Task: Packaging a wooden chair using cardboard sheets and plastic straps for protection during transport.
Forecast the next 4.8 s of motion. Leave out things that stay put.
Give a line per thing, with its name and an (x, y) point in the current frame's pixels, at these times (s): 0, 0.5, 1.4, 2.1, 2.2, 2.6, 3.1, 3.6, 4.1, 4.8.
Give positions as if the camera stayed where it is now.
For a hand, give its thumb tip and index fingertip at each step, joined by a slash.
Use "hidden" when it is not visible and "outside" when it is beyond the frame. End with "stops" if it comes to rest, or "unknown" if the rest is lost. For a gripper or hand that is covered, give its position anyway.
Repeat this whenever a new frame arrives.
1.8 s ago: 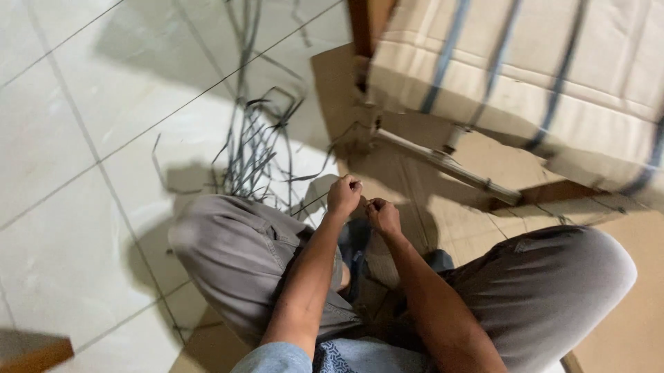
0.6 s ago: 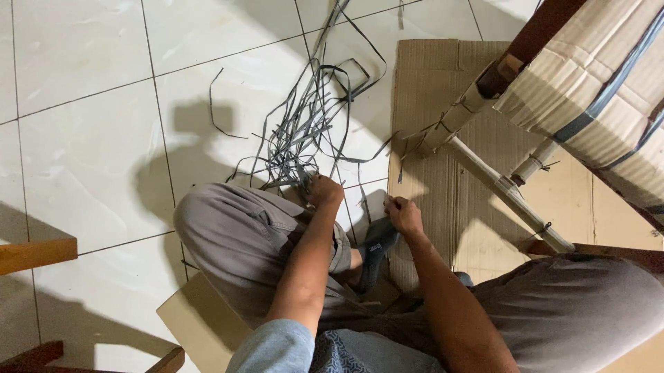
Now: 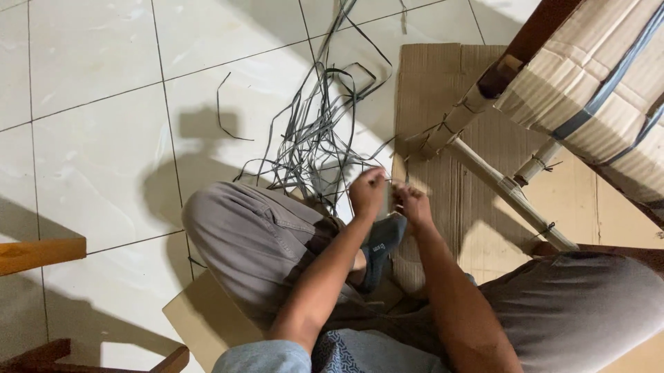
short black plastic strap: (388, 181) (409, 197) (395, 171) (434, 176) (448, 177) (477, 184) (462, 179) (472, 179) (469, 168) (471, 161)
left hand: (379, 175)/(381, 168) (412, 223)/(411, 220) (374, 152)/(373, 155) (436, 170)/(435, 168) (447, 169)/(447, 169) (489, 162)/(483, 165) (484, 139)/(480, 143) (472, 157)/(482, 151) (478, 153)/(464, 161) (486, 144)/(470, 150)
right hand: (398, 188)/(394, 191) (417, 175)/(414, 175) (416, 186)/(418, 190) (438, 181)/(433, 188) (452, 184)/(448, 193) (472, 197)/(470, 208) (452, 202)/(448, 207) (474, 183)/(463, 188) (472, 168)/(472, 169) (472, 164)/(462, 163)

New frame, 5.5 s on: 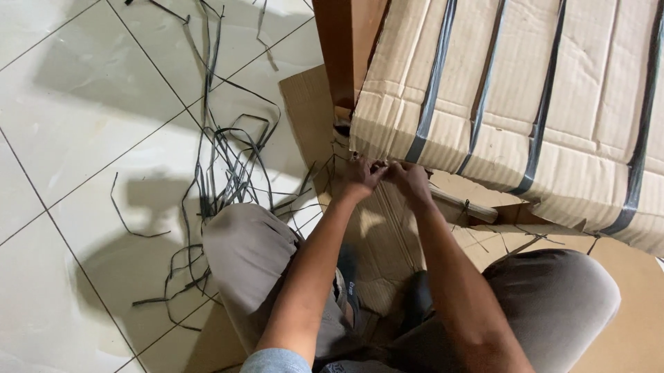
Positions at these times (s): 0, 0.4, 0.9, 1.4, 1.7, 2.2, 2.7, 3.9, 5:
short black plastic strap: (383, 168) (385, 172) (387, 174) (383, 183) (385, 184) (383, 179) (376, 182) (378, 182) (374, 199)
left hand: (382, 166)/(373, 171) (386, 175)/(381, 178) (386, 168)/(377, 176) (390, 167)/(380, 181) (387, 167)/(378, 179) (388, 177)/(382, 176) (380, 183)/(377, 188) (370, 182)/(376, 192) (370, 193)/(370, 196)
right hand: (392, 163)/(388, 170) (381, 178)/(386, 174) (401, 162)/(406, 175) (383, 188)/(384, 183) (383, 189)/(382, 183) (383, 186)/(383, 186) (380, 194)/(379, 194) (379, 195)/(379, 198) (385, 202)/(374, 187)

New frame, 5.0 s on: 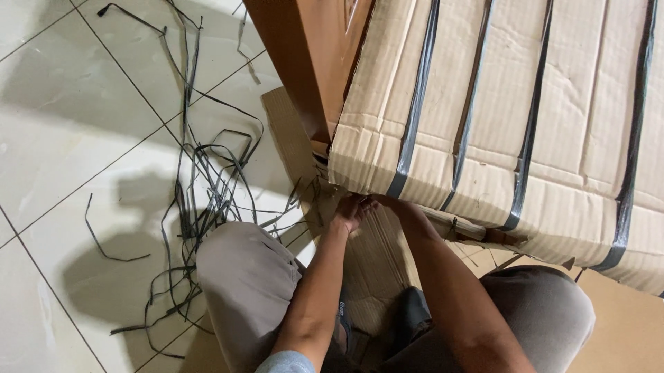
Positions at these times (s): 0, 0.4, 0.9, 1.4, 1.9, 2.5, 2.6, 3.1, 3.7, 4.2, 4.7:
short black plastic strap: (369, 201) (370, 199) (373, 195) (379, 199) (378, 199) (379, 201) (378, 200) (372, 188) stops
left hand: (365, 195)/(365, 198) (365, 190)/(362, 193) (356, 198)/(363, 192) (376, 195)/(369, 190) (380, 196)/(369, 187) (383, 197)/(373, 191) (384, 198)/(376, 193) (373, 196)/(373, 193) (370, 199)/(370, 199) stops
right hand: (381, 205)/(370, 190) (390, 205)/(379, 194) (435, 228)/(427, 220) (432, 230)/(425, 226) (432, 227)/(428, 225) (380, 189)/(380, 191) (380, 188)/(382, 190) (381, 181)/(383, 187) (380, 198)/(381, 196) stops

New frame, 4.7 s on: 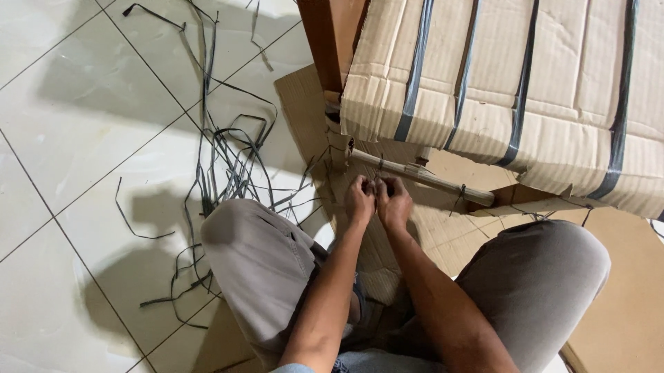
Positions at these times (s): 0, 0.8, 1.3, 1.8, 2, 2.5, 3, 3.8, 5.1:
left hand: (369, 184)/(370, 186) (381, 200)/(379, 184) (376, 187)/(377, 186) (377, 179)/(376, 180) (375, 180)/(377, 176) (382, 173)/(378, 170) (381, 170)/(381, 171) (381, 173)/(384, 168) (381, 154)/(381, 155)
right hand: (380, 183)/(381, 182) (392, 161)/(390, 167) (384, 186)/(382, 178) (381, 181)/(381, 178) (383, 179)/(383, 177) (385, 179)/(382, 178) (387, 175)/(385, 175) (386, 173)/(386, 170) (383, 183)/(383, 176)

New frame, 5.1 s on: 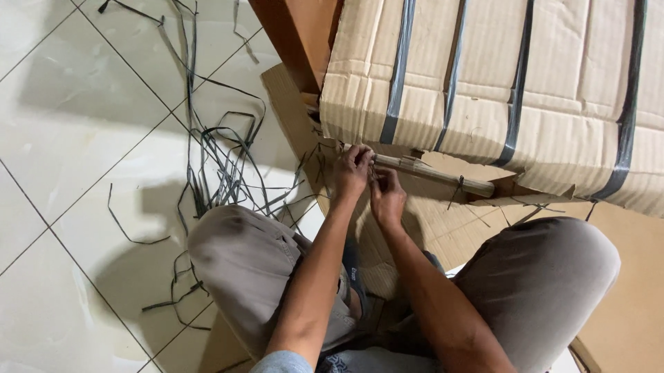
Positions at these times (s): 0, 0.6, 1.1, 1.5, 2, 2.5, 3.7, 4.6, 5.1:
short black plastic strap: (371, 165) (368, 164) (369, 160) (378, 159) (371, 157) (373, 159) (367, 152) (372, 152) (373, 158)
left hand: (370, 152)/(371, 154) (372, 163)/(369, 148) (374, 164)/(367, 147) (379, 163)/(366, 146) (375, 162)/(364, 150) (374, 163)/(374, 163) (359, 149)/(358, 148) (369, 159)/(367, 155) (368, 167)/(365, 162)
right hand: (374, 182)/(374, 174) (374, 180)/(372, 168) (376, 162)/(374, 159) (380, 162)/(388, 160) (377, 166)/(377, 165) (378, 163)/(379, 165) (380, 160)/(380, 164) (380, 161)/(378, 163) (370, 177)/(370, 177)

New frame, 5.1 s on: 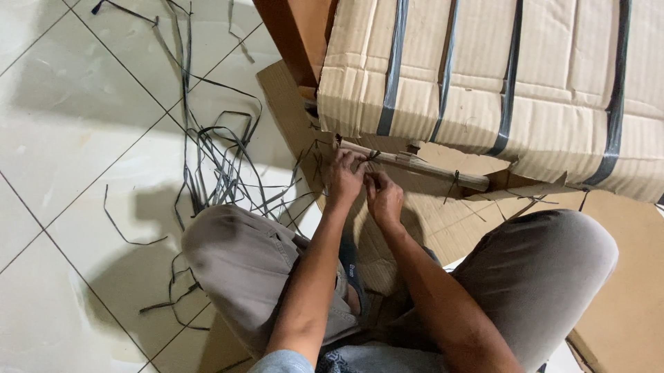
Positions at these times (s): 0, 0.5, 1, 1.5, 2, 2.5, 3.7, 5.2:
short black plastic strap: (371, 157) (396, 174) stops
short black plastic strap: hidden hidden hidden hidden hidden hidden (205, 230) (396, 208)
left hand: (367, 166)/(364, 162) (335, 199)/(334, 197) (299, 231)/(294, 228) (271, 245)/(263, 245) (253, 259)/(252, 259) (259, 230)/(259, 229) (222, 230)/(225, 226) (389, 175)/(384, 178)
right hand: (369, 177)/(369, 177) (361, 216)/(358, 211) (338, 236)/(337, 231) (336, 239)/(335, 234) (335, 242)/(334, 238) (334, 245)/(333, 239) (331, 245)/(333, 240) (396, 194)/(398, 199)

